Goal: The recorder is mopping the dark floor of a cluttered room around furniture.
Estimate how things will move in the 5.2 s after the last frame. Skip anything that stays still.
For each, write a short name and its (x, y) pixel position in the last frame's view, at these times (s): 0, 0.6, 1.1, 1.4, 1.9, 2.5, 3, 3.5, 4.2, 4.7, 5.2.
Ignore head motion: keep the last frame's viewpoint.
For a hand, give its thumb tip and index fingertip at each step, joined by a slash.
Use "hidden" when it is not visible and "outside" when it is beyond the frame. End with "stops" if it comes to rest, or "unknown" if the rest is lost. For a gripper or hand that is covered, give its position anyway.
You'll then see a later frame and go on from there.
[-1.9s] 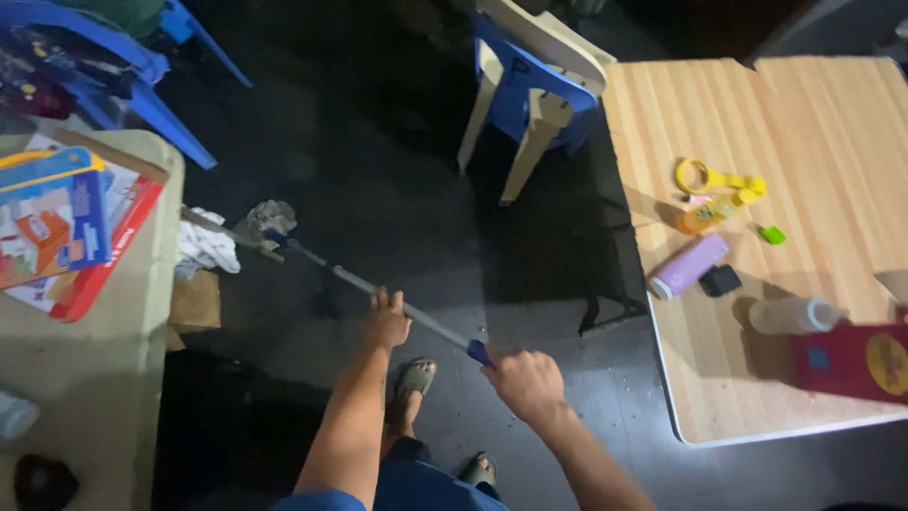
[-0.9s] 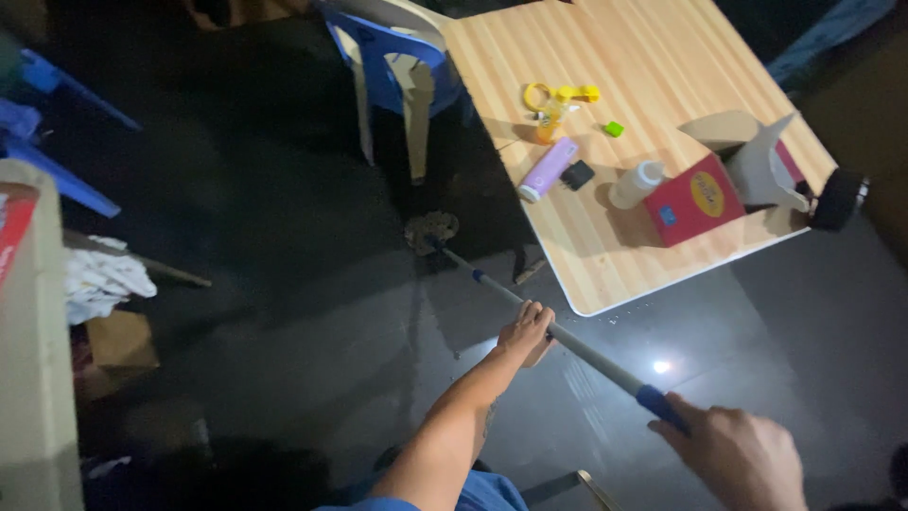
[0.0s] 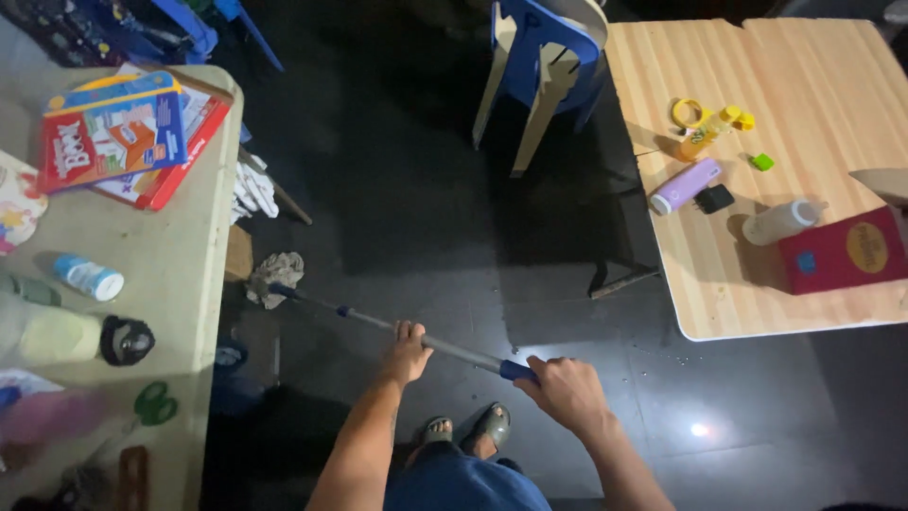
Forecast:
mop with grey and blue handle: (366, 319) (584, 356) (686, 394) (587, 348) (387, 327) (531, 369) (698, 404) (577, 367) (474, 381) (641, 401) (621, 363)
left hand: (433, 348)/(424, 329) (627, 430)/(627, 402) (715, 481)/(718, 454) (643, 429)/(641, 402) (456, 362)/(445, 341) (591, 428)/(589, 402) (749, 484)/(746, 457) (647, 426)/(640, 400) (531, 420)/(524, 395) (651, 444)/(652, 420) (619, 396)/(622, 377)
right hand: (518, 382)/(534, 372) outside outside outside (544, 414)/(544, 392) outside/(744, 499) outside outside (670, 495)/(663, 466) outside (826, 489)/(841, 500)

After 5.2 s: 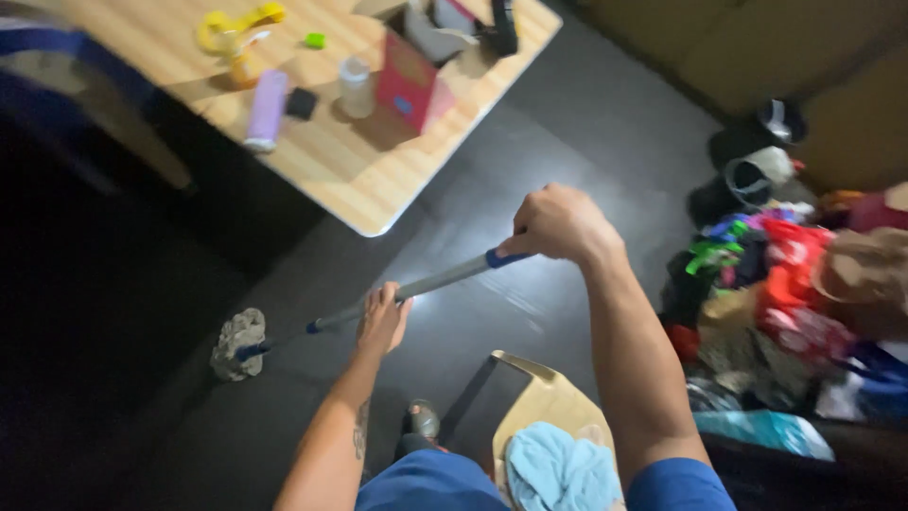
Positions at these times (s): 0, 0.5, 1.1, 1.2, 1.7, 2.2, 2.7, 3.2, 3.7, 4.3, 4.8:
mop with grey and blue handle: (343, 315) (204, 487) (471, 327) (495, 300) (511, 277) outside hidden hidden hidden outside outside
left hand: (410, 303)/(397, 288) (327, 409)/(314, 397) (485, 326)/(475, 312) (511, 309)/(502, 293) (539, 287)/(528, 271) (398, 379)/(386, 374) (269, 500)/(245, 506) outside outside outside outside
right hand: (502, 254)/(524, 242) (394, 368)/(410, 350) (618, 287)/(640, 278) (655, 279)/(679, 271) (691, 262)/(722, 247) (471, 342)/(485, 316) outside unknown

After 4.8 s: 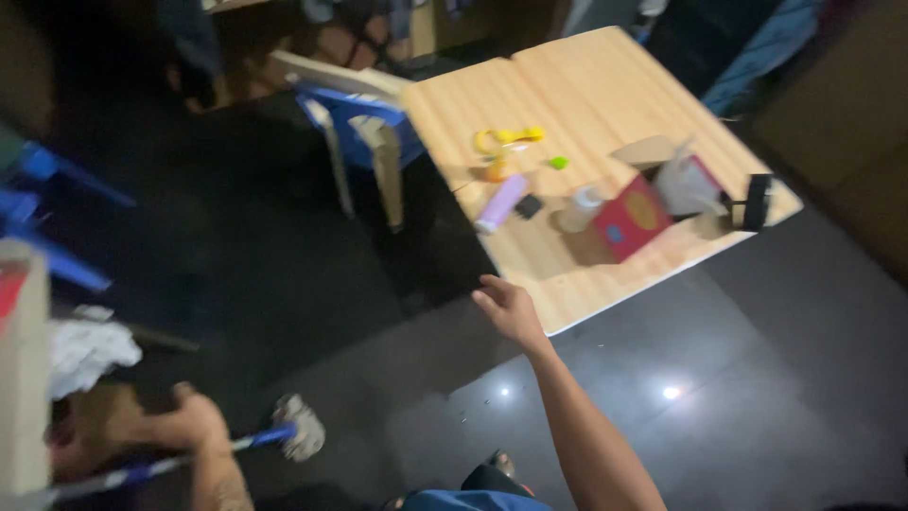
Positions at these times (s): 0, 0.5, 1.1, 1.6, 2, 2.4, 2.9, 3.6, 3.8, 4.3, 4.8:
mop with grey and blue handle: (156, 467) hidden hidden hidden hidden (637, 229) stops
light wooden folding table: (579, 163) (579, 163) (579, 163) (583, 202) (593, 207) (594, 186) (601, 174) (610, 171) (615, 168) (617, 163) (616, 149)
left hand: (180, 384)/(151, 385) (379, 256)/(384, 261) (420, 252)/(427, 265) (433, 288)/(445, 298) (450, 288)/(466, 313) (455, 272)/(458, 305) (470, 248)/(474, 277) (452, 236)/(451, 267) (455, 229)/(451, 259) (462, 233)/(456, 265) (467, 228)/(458, 265)
right hand: (475, 295)/(480, 278) (630, 281)/(624, 279) (725, 175)/(720, 186) (734, 151)/(755, 134) (733, 133)/(752, 126) (727, 106)/(745, 110) (744, 130)/(730, 112) (763, 122)/(787, 133) (768, 127)/(789, 140) (762, 114)/(783, 125) (755, 99)/(772, 115)

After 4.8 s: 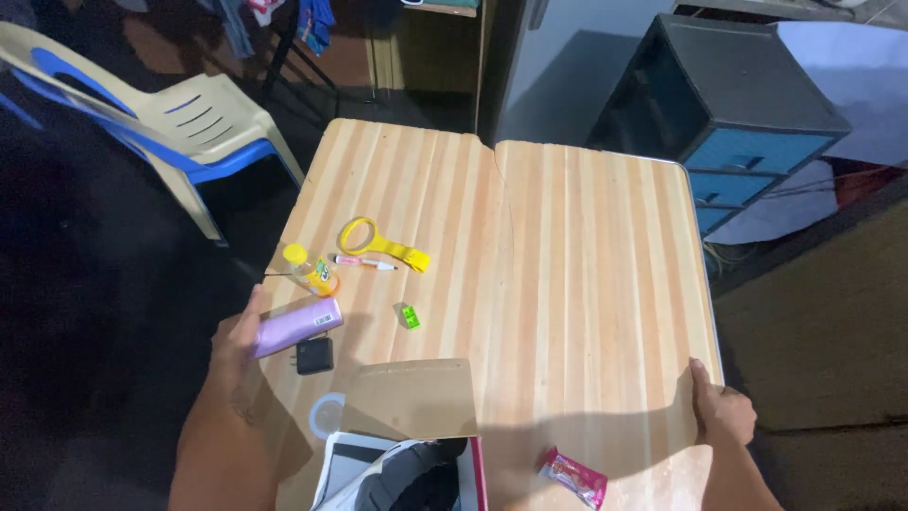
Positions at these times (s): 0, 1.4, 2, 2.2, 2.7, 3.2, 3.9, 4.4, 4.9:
light wooden folding table: (490, 312) (515, 341) (500, 351) (502, 355) (492, 356) (490, 348) (490, 308) stops
small yellow drink bottle: (311, 271) (311, 271) (311, 271) (311, 271) (311, 271) (311, 271) (311, 271) (311, 271) (306, 354)
left hand: (260, 287)/(249, 318) (299, 299)/(287, 330) (275, 321)/(268, 354) (274, 327)/(269, 361) (265, 332)/(267, 362) (257, 362)/(252, 372) (154, 417)/(183, 413) (187, 421)/(211, 416) (273, 403)/(278, 403)
right hand: (691, 364)/(711, 397) (719, 424)/(715, 395) (699, 399)/(727, 439) (700, 400)/(726, 438) (687, 392)/(710, 436) (669, 374)/(713, 393) (443, 409)/(453, 371) (263, 430)/(268, 431) (355, 395)/(377, 396)

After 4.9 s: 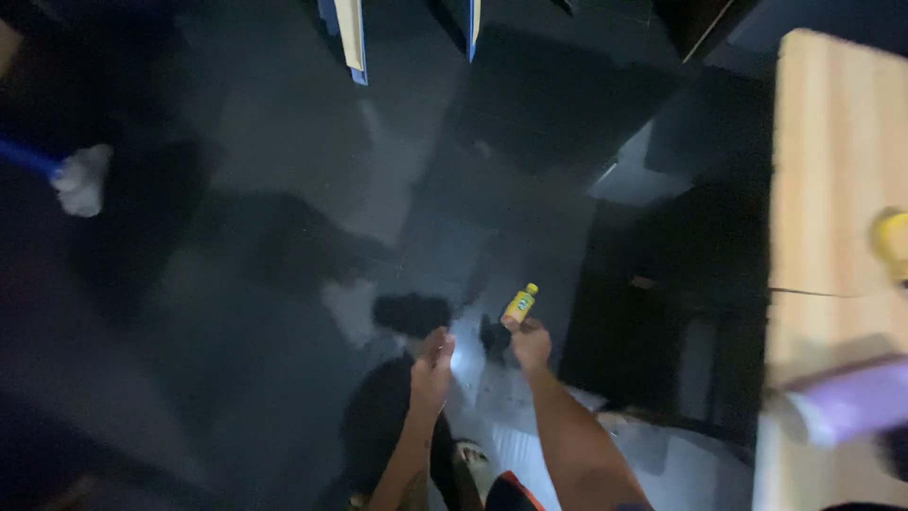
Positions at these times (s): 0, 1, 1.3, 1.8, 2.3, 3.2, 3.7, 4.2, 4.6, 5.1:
small yellow drink bottle: (519, 305) (424, 315) (267, 423) outside outside outside outside outside outside outside
left hand: (447, 338)/(443, 331) (374, 370)/(375, 366) (288, 442)/(271, 433) outside outside outside outside outside outside outside
right hand: (508, 319)/(527, 320) (428, 345)/(442, 305) (299, 441)/(293, 390) outside/(165, 479) outside outside outside outside outside outside

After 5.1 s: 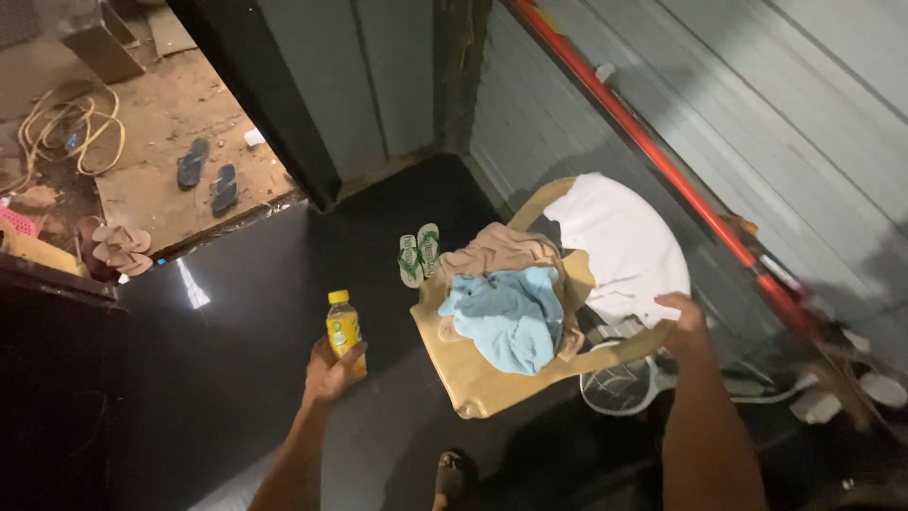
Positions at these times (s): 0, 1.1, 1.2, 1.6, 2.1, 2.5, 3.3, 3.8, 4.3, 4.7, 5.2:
small yellow drink bottle: (345, 331) outside outside outside outside outside hidden hidden hidden hidden hidden
beige plastic chair with clothes: (546, 291) (397, 238) (399, 245) (399, 245) hidden hidden hidden hidden hidden hidden hidden
left hand: (360, 344)/(344, 337) outside outside outside outside outside outside outside outside outside outside
right hand: (660, 300)/(649, 297) (437, 211)/(411, 207) (414, 270)/(389, 266) outside outside outside outside outside outside outside outside

